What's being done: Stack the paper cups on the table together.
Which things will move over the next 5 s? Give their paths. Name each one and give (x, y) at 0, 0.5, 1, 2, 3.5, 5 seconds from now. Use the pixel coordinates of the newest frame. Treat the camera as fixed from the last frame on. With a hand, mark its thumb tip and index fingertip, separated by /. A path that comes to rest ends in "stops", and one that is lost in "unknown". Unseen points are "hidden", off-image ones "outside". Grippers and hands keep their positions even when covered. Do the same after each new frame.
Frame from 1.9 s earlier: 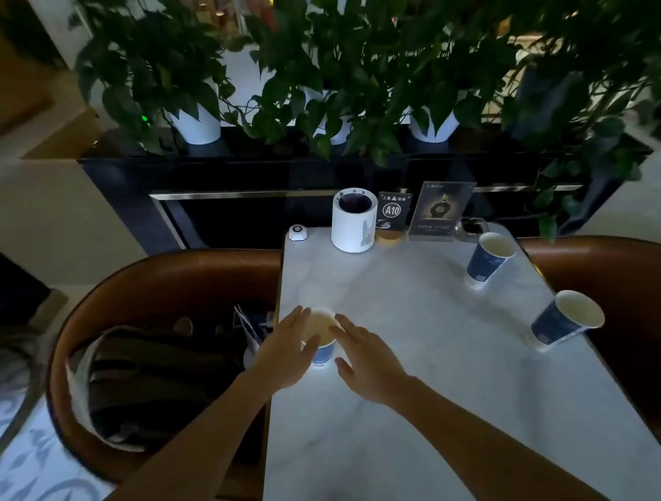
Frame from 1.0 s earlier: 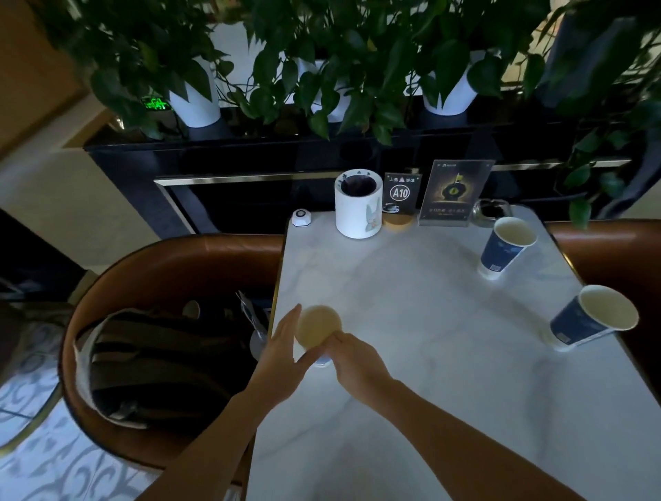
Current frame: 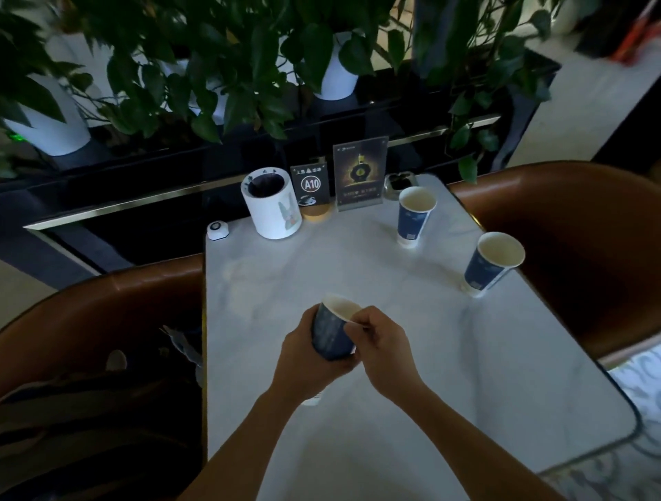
blue paper cup: (334, 334) (359, 320) (377, 319) (371, 323) (360, 351) (376, 369)
blue paper cup: (490, 264) (490, 264) (490, 264) (483, 265) (432, 316) (412, 359)
left hand: (358, 358)/(331, 311) (384, 342)/(361, 297) (399, 336)/(381, 294) (392, 339)/(376, 301) (383, 376)/(360, 326) (394, 397)/(381, 339)
right hand: (349, 323)/(351, 334) (385, 306)/(381, 312) (495, 258)/(503, 239) (480, 261)/(491, 229) (452, 281)/(449, 285) (415, 315)/(421, 353)

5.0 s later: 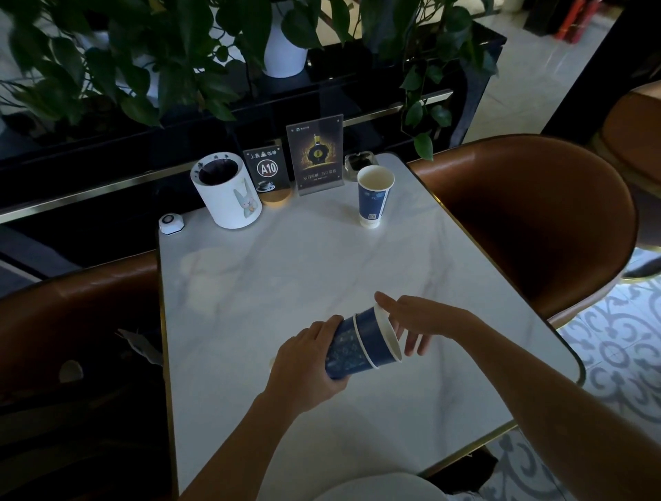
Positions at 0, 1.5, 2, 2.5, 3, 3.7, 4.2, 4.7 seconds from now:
blue paper cup: (342, 350) (335, 336) (335, 333) (331, 314) (326, 284) (315, 277) (314, 284) (308, 295)
blue paper cup: (374, 337) (347, 318) (344, 312) (341, 295) (336, 269) (324, 262) (323, 269) (317, 277)
blue paper cup: (374, 195) (374, 195) (374, 195) (374, 195) (374, 195) (374, 195) (367, 199) (357, 195)
left hand: (358, 375)/(343, 321) (357, 356)/(332, 313) (356, 350)/(330, 307) (350, 330)/(326, 292) (339, 299)/(318, 265) (329, 293)/(309, 261) (329, 299)/(308, 269) (324, 313)/(302, 280)
right hand: (374, 293)/(383, 330) (347, 296)/(336, 291) (346, 293)/(334, 296) (344, 276)/(335, 273) (347, 236)/(346, 230) (356, 186)/(362, 161) (358, 190)/(362, 165) (356, 181)/(364, 157)

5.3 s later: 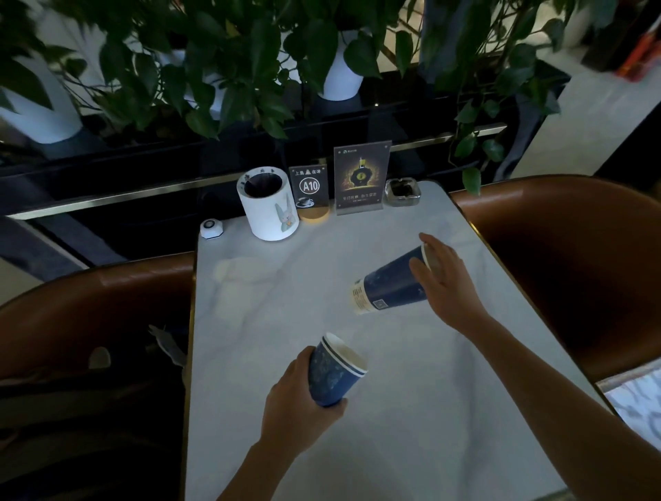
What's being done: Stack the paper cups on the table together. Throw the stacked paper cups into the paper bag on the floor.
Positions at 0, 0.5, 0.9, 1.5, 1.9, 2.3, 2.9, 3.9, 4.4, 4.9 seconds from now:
blue paper cup: (330, 377) (323, 401) (326, 411) (341, 414) (342, 415) (354, 437) outside outside outside outside
blue paper cup: (343, 355) (336, 377) (338, 388) (355, 391) (356, 385) (385, 403) outside outside outside outside
blue paper cup: (395, 283) (386, 330) (374, 363) (362, 378) (364, 377) (394, 398) outside outside outside outside
left hand: (351, 403)/(326, 355) (347, 428)/(317, 373) (349, 436)/(322, 381) (368, 441)/(341, 381) (367, 443)/(344, 381) (373, 479)/(354, 414) outside outside outside outside
right hand: (414, 257)/(419, 236) (419, 300)/(415, 277) (401, 324)/(391, 304) (355, 364)/(348, 340) (342, 389)/(342, 354) (370, 400)/(376, 379) outside outside outside outside

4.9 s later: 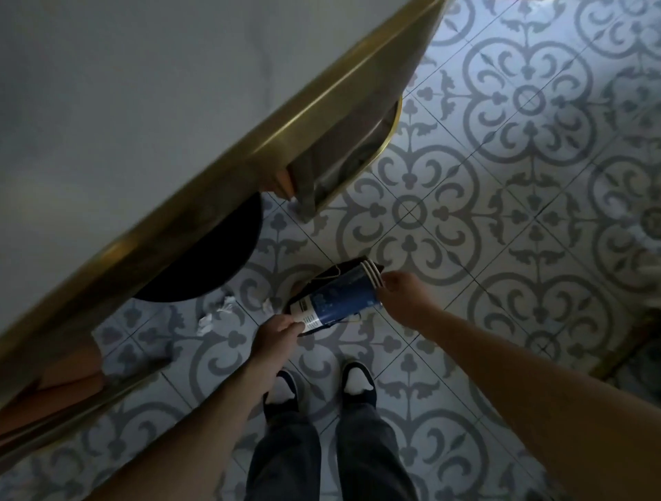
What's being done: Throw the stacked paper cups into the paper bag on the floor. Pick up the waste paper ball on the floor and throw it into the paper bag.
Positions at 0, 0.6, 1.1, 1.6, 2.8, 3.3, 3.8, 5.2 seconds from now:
left hand: (301, 324)/(304, 324) (305, 326)/(306, 332) (259, 362)/(266, 365) (212, 373)/(215, 381) (204, 331)/(203, 322) (210, 331)/(207, 329) (212, 332)/(204, 341) (174, 315)/(178, 332)
right hand: (383, 288)/(376, 292) (385, 300)/(381, 304) (328, 349)/(331, 353) (266, 369)/(262, 373) (265, 316)/(255, 302) (264, 311)/(265, 310) (265, 308)/(259, 304) (228, 314)/(211, 305)

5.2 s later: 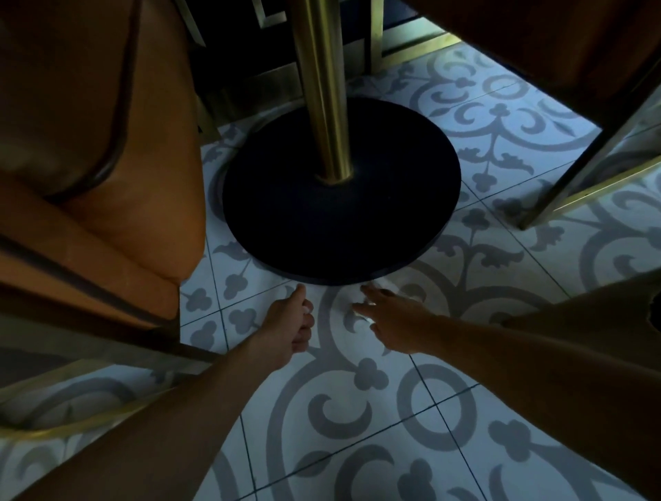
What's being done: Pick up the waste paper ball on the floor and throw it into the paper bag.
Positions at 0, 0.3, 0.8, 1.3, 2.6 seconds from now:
crumpled white paper ball: hidden hidden hidden (322, 238) outside
crumpled white paper ball: (367, 313) (365, 316) (363, 324) hidden outside
left hand: (301, 285)/(301, 310) (298, 288)/(299, 314) (304, 291)/(307, 313) (320, 226)/(350, 221) outside
right hand: (373, 323)/(352, 299) (381, 337)/(356, 314) (385, 339)/(364, 322) (361, 297)/(363, 295) outside

